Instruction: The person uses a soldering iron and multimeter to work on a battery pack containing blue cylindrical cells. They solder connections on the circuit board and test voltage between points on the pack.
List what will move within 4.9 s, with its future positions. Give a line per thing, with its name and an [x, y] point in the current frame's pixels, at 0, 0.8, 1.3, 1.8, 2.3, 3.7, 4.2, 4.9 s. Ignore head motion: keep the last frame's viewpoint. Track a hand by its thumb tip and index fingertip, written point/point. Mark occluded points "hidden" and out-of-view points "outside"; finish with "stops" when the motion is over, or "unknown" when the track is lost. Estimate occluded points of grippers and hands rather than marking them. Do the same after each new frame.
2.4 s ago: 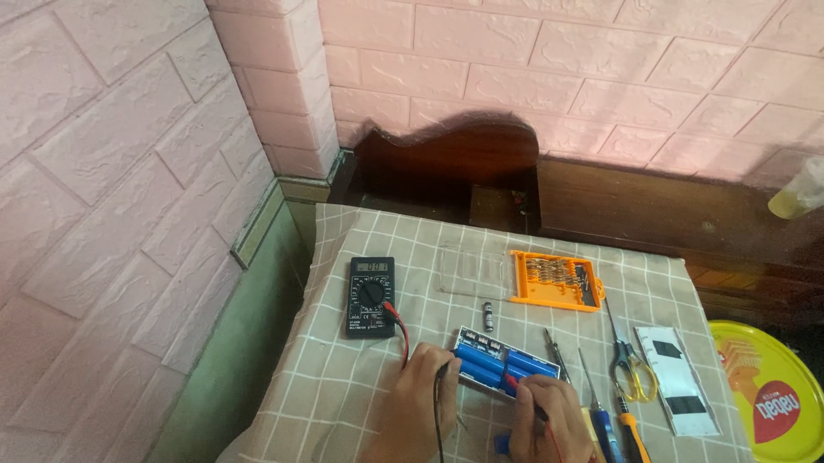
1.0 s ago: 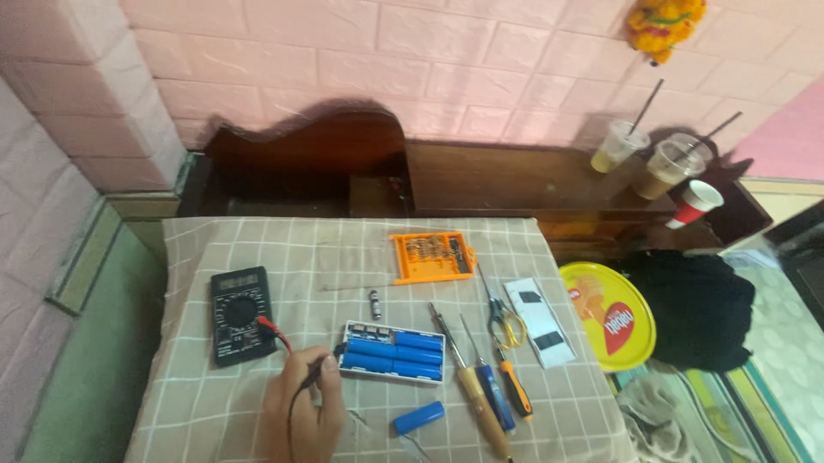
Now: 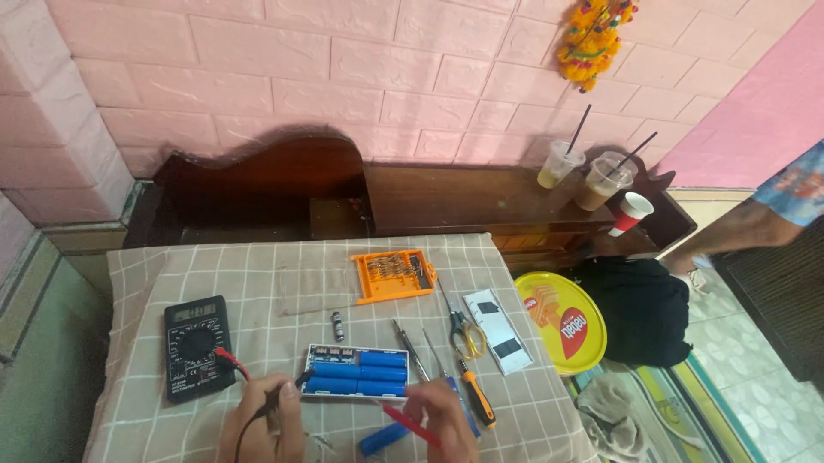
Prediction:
red multimeter probe: [409, 423] [381, 411] [397, 401] [384, 399] [370, 407] [372, 411] [376, 408] [379, 406]
black multimeter probe: [282, 395] [281, 399] [280, 401] [289, 403] [296, 408] [294, 411] [298, 413] [299, 417]
right hand: [439, 417]/[419, 397] [373, 410]/[377, 396] [388, 402]/[386, 384] [376, 395]/[379, 383] [362, 405]/[365, 384] [360, 404]/[367, 383] [365, 404]/[367, 385] [366, 398]/[365, 380]

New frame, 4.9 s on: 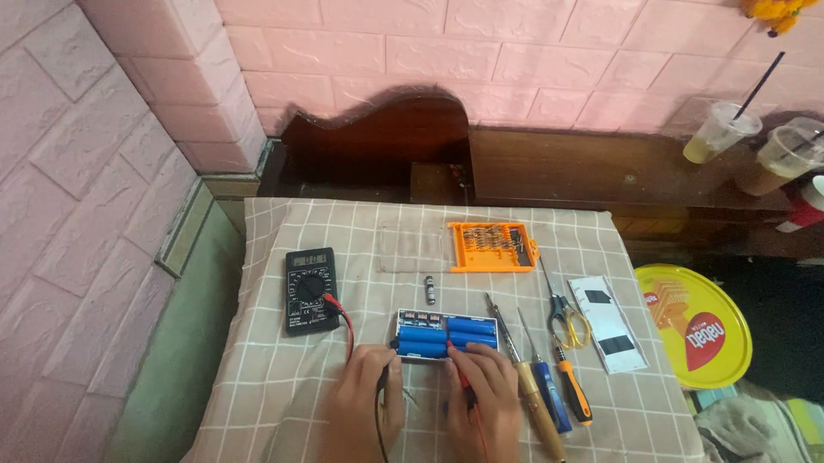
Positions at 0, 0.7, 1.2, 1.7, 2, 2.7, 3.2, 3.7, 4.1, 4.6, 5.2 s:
right hand: [451, 365]/[451, 347] [450, 365]/[450, 347] [462, 366]/[464, 354] [453, 372]/[455, 358] [451, 371]/[454, 358] [448, 376]/[449, 368] stops

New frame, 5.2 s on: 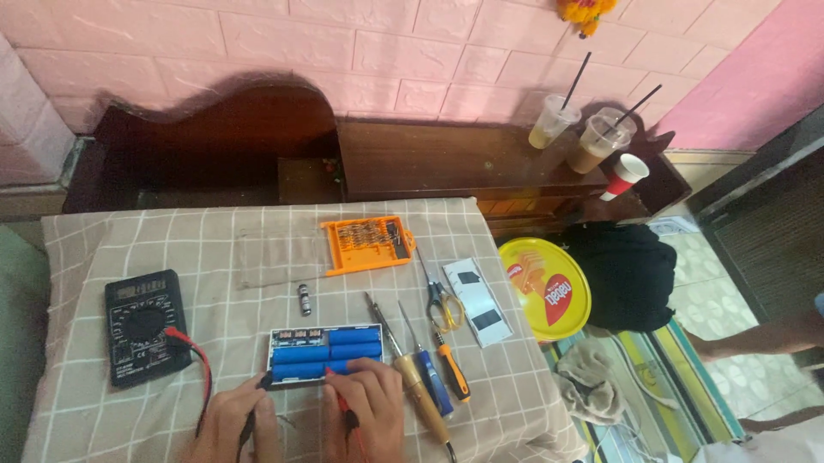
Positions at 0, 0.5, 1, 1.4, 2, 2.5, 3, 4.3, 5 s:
red multimeter probe: [342, 401] [352, 385] [349, 386] [346, 385] [365, 384] [394, 371] [394, 370] [409, 356] [418, 350]
black multimeter probe: [255, 406] [255, 402] [259, 405] [261, 404] [263, 410] [305, 372] [304, 369] [299, 372] [308, 368]
left hand: [264, 398]/[256, 392] [264, 394]/[256, 385] [269, 395]/[261, 386] [270, 395]/[262, 388] [274, 394]/[264, 385] [312, 366]/[308, 360] [313, 362]/[310, 359] [310, 365]/[304, 367] [320, 366]/[310, 366]
right hand: [327, 385]/[329, 377] [343, 377]/[345, 365] [337, 377]/[339, 367] [337, 377]/[336, 365] [357, 378]/[357, 365] [387, 369]/[393, 352] [384, 364]/[387, 347] [398, 356]/[405, 344] [412, 348]/[416, 339]

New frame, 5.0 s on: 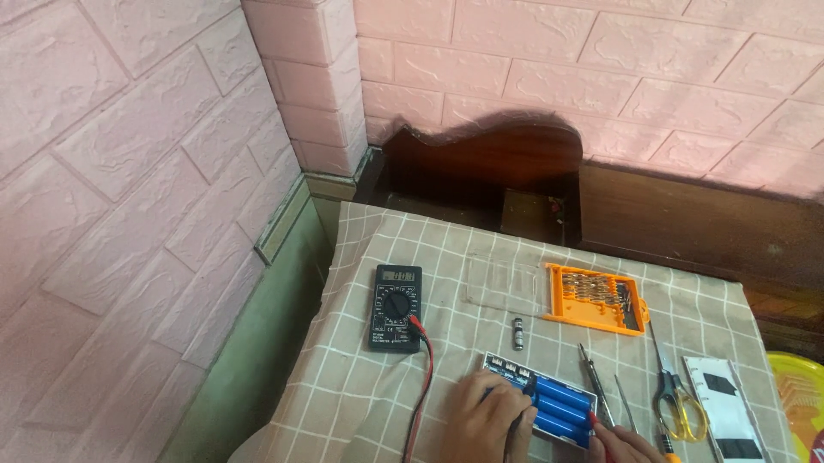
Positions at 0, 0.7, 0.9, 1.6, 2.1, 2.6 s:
red multimeter probe: [601, 437] outside outside outside [485, 440] [485, 338]
black multimeter probe: [521, 409] [517, 425] [522, 425] [534, 409] [443, 417] [473, 325]
left hand: [534, 413]/[524, 408] [530, 420]/[525, 417] [534, 424]/[528, 420] [534, 440]/[530, 427] outside/[461, 414] [452, 337]/[476, 299]
right hand: [593, 431]/[602, 424] [590, 450]/[597, 447] [584, 449]/[591, 444] [597, 459]/[607, 458] outside/[482, 435] [467, 345]/[474, 305]

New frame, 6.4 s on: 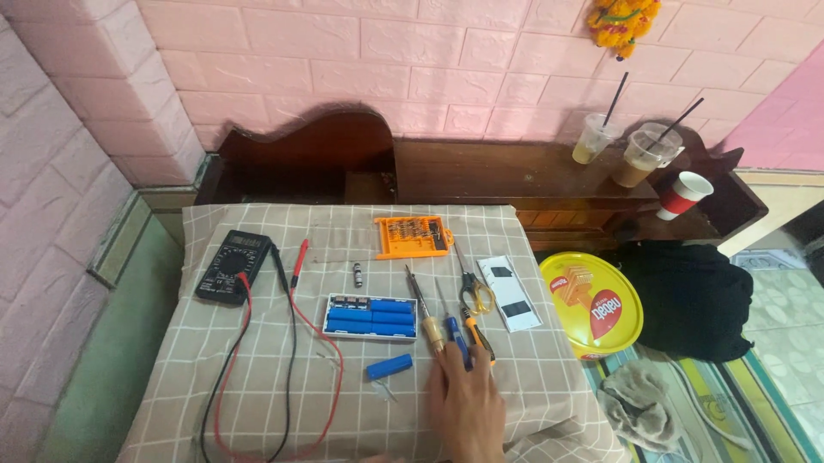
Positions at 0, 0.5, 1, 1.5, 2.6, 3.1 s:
wooden-handled soldering iron: [431, 328] [439, 324] [448, 327] [455, 329] [299, 409] [269, 338]
blue-handled screwdriver: [453, 329] [460, 332] [462, 334] [466, 343] [516, 400] [489, 348]
right hand: [438, 364]/[446, 344] [438, 360]/[454, 352] [441, 362]/[464, 350] [444, 371]/[470, 356] [516, 393]/[527, 394] [493, 335]/[481, 341]

